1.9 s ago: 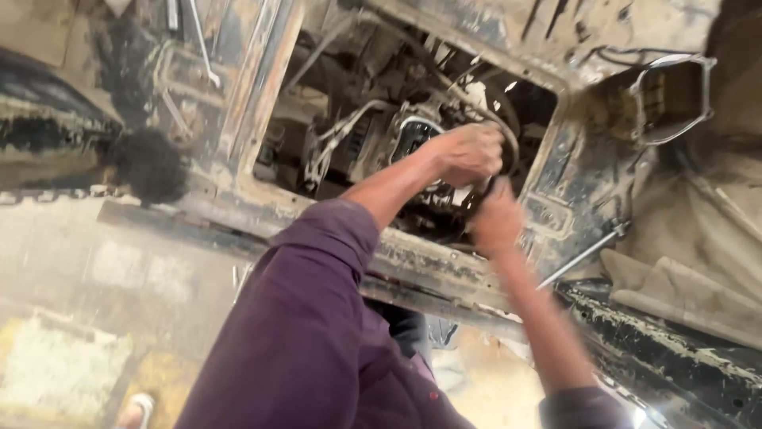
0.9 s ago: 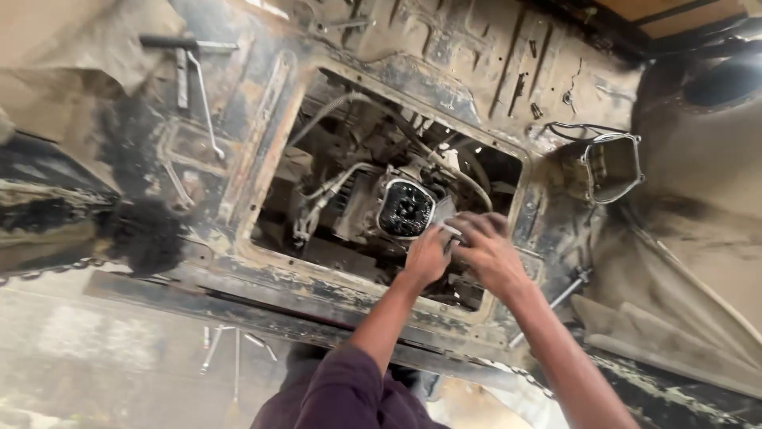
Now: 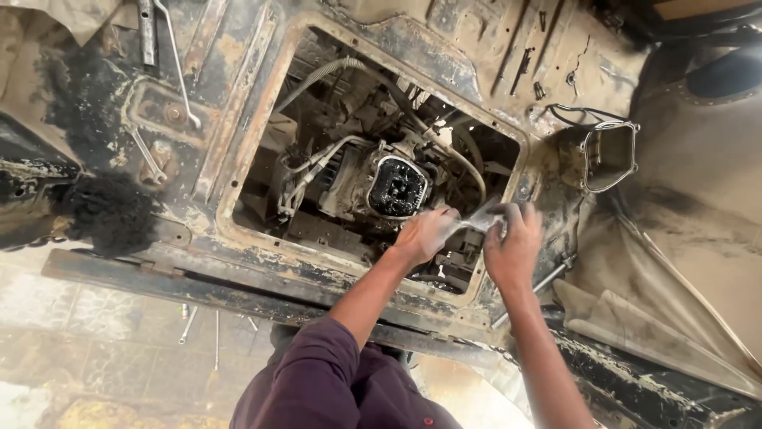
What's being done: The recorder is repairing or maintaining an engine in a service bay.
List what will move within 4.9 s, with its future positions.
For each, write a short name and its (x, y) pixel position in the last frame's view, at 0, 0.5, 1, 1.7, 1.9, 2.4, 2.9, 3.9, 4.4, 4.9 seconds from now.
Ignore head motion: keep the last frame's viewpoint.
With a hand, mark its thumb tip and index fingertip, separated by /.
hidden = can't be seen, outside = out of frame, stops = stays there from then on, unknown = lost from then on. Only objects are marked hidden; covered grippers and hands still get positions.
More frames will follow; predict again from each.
steel T-handle socket wrench: (476, 222) (461, 225) (452, 220) (460, 225) (468, 224) (470, 226) (450, 236) (330, 233) (335, 228) (331, 226)
left hand: (448, 226)/(454, 218) (444, 227)/(453, 214) (441, 228)/(456, 222) (454, 230)/(452, 223) (443, 229)/(452, 221) (439, 230)/(466, 221) (468, 229)/(457, 211) (337, 226)/(335, 213) (345, 213)/(332, 218) (343, 210)/(328, 219)
right hand: (499, 226)/(492, 213) (479, 220)/(484, 228) (470, 234)/(472, 214) (470, 232)/(458, 226) (504, 238)/(496, 232) (477, 328)/(476, 318) (466, 346)/(471, 335) (423, 206)/(434, 189) (418, 207)/(430, 188) (422, 211)/(436, 185)

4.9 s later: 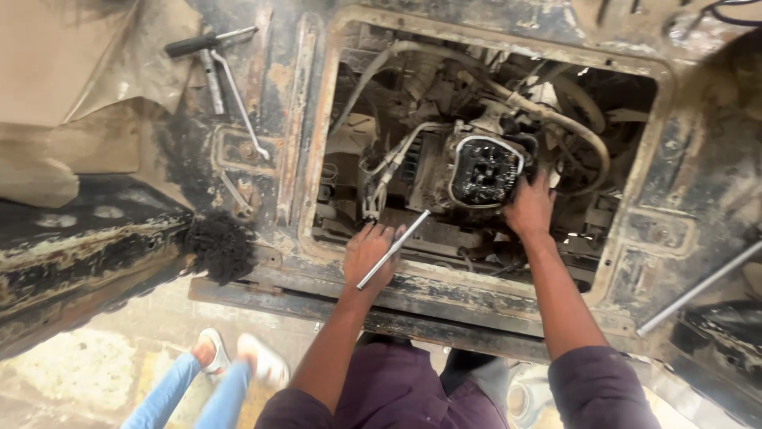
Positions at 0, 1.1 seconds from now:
right hand: (508, 209)/(522, 177) (569, 173)/(598, 163)

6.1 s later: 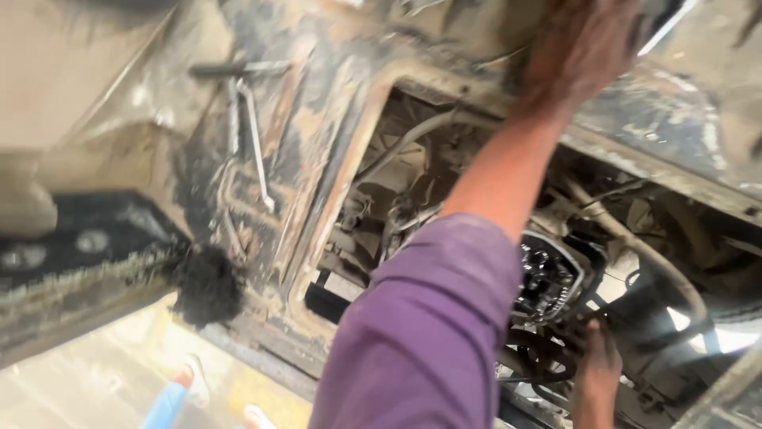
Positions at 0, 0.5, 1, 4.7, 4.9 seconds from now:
orange cordless impact wrench: hidden hidden outside (706, 393) (663, 372)
left hand: (638, 18)/outside (272, 241)/(249, 221) outside outside/(547, 404) outside

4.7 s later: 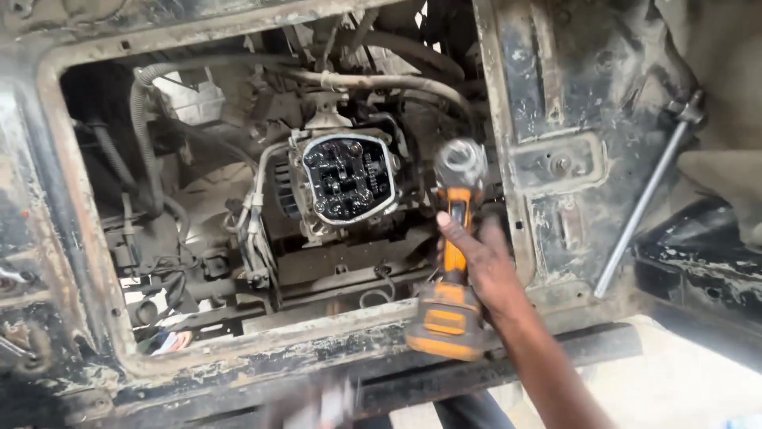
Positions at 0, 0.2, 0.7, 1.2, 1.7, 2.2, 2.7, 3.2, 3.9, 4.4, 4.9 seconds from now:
orange cordless impact wrench: (454, 244) (434, 253) (441, 268) (444, 277) (443, 307) (443, 310) (450, 263) (470, 267) (467, 261) (481, 272) (482, 259)
long steel socket: (333, 403) (349, 223) (343, 185) (352, 203) (347, 230) (366, 235) hidden hidden hidden (383, 186) (375, 180)
left hand: (321, 384)/(304, 359) (333, 230)/(343, 212) (332, 160)/(330, 196) (344, 174)/(323, 213) (340, 200)/(336, 242) (368, 247)/(356, 235) (383, 199)/(383, 192) (398, 197)/(404, 181) (394, 208)/(396, 194) (450, 229)/(480, 207) (446, 214)/(454, 224)
right hand: (442, 217)/(450, 217) (417, 222)/(434, 219) (402, 228)/(433, 240) (400, 245)/(434, 232) (414, 239)/(415, 246) (404, 268)/(432, 256) (417, 230)/(438, 232) (451, 222)/(471, 227) (474, 203)/(477, 199) (478, 239)/(482, 230) (475, 207)/(478, 199)

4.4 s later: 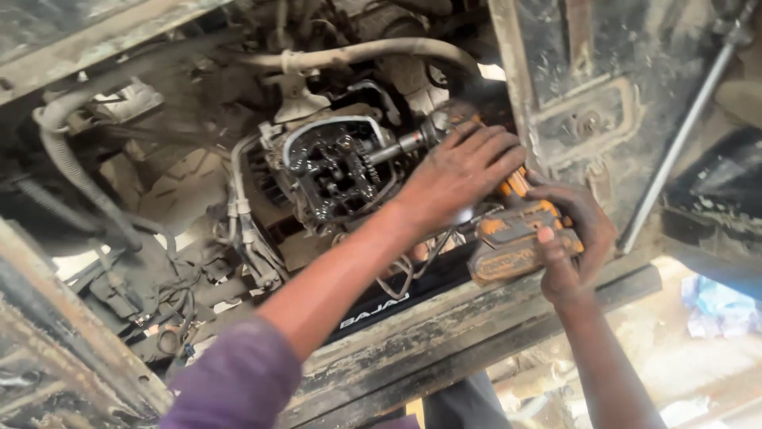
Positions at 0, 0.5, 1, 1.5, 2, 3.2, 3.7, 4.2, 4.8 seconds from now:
orange cordless impact wrench: (506, 185) (493, 167) (491, 174) (489, 188) (499, 204) (497, 216) stops
long steel socket: (393, 150) (385, 158) (386, 167) (385, 163) (397, 174) (389, 186) (387, 185) stops
left hand: (483, 181)/(523, 152) (476, 161)/(483, 162) (478, 136)/(503, 143) (465, 157)/(486, 150) (482, 183)/(504, 173) (478, 202)/(477, 169) (478, 194)/(473, 160) (478, 198)/(470, 158) (476, 200)/(475, 174)
right hand: (542, 228)/(535, 195) (538, 192)/(532, 162) (532, 188)/(528, 171) (530, 209)/(524, 193) (413, 146)/(434, 143) (409, 158)/(422, 143) (407, 160)/(427, 153) (402, 161)/(425, 155) (404, 159)/(421, 143)

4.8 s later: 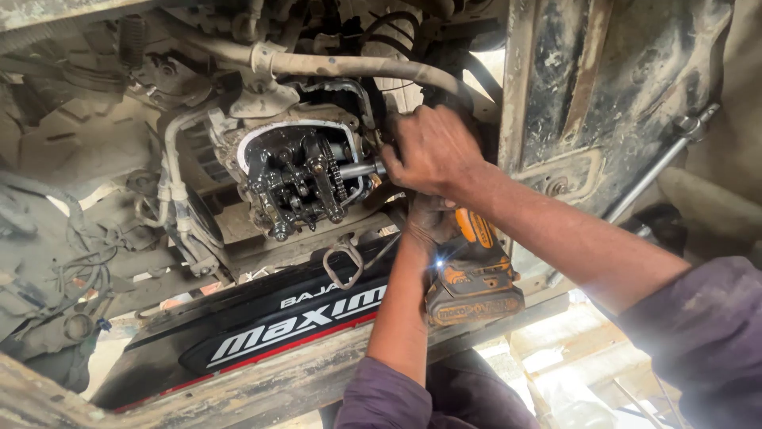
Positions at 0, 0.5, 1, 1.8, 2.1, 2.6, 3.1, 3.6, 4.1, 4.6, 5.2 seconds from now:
long steel socket: (358, 169) (359, 167) (359, 165) (358, 173) (355, 170) (359, 172) (360, 172) (361, 173) (362, 172) (365, 172) (348, 181)
left hand: (453, 203)/(457, 171) (456, 203)/(471, 179) (451, 201)/(463, 180) (451, 200)/(462, 176) (448, 199)/(466, 179) (453, 199)/(465, 180) (454, 201)/(467, 182) (455, 203)/(465, 178) (458, 201)/(462, 174) (461, 202)/(463, 170) (446, 198)/(451, 173)
right hand: (388, 151)/(409, 134) (387, 146)/(403, 125) (388, 142)/(399, 114) (383, 150)/(393, 118) (383, 149)/(391, 114) (387, 150)/(397, 118) (387, 150)/(396, 116) (389, 152)/(399, 122) (390, 150)/(400, 121) (393, 147)/(404, 118) (369, 160)/(393, 132)

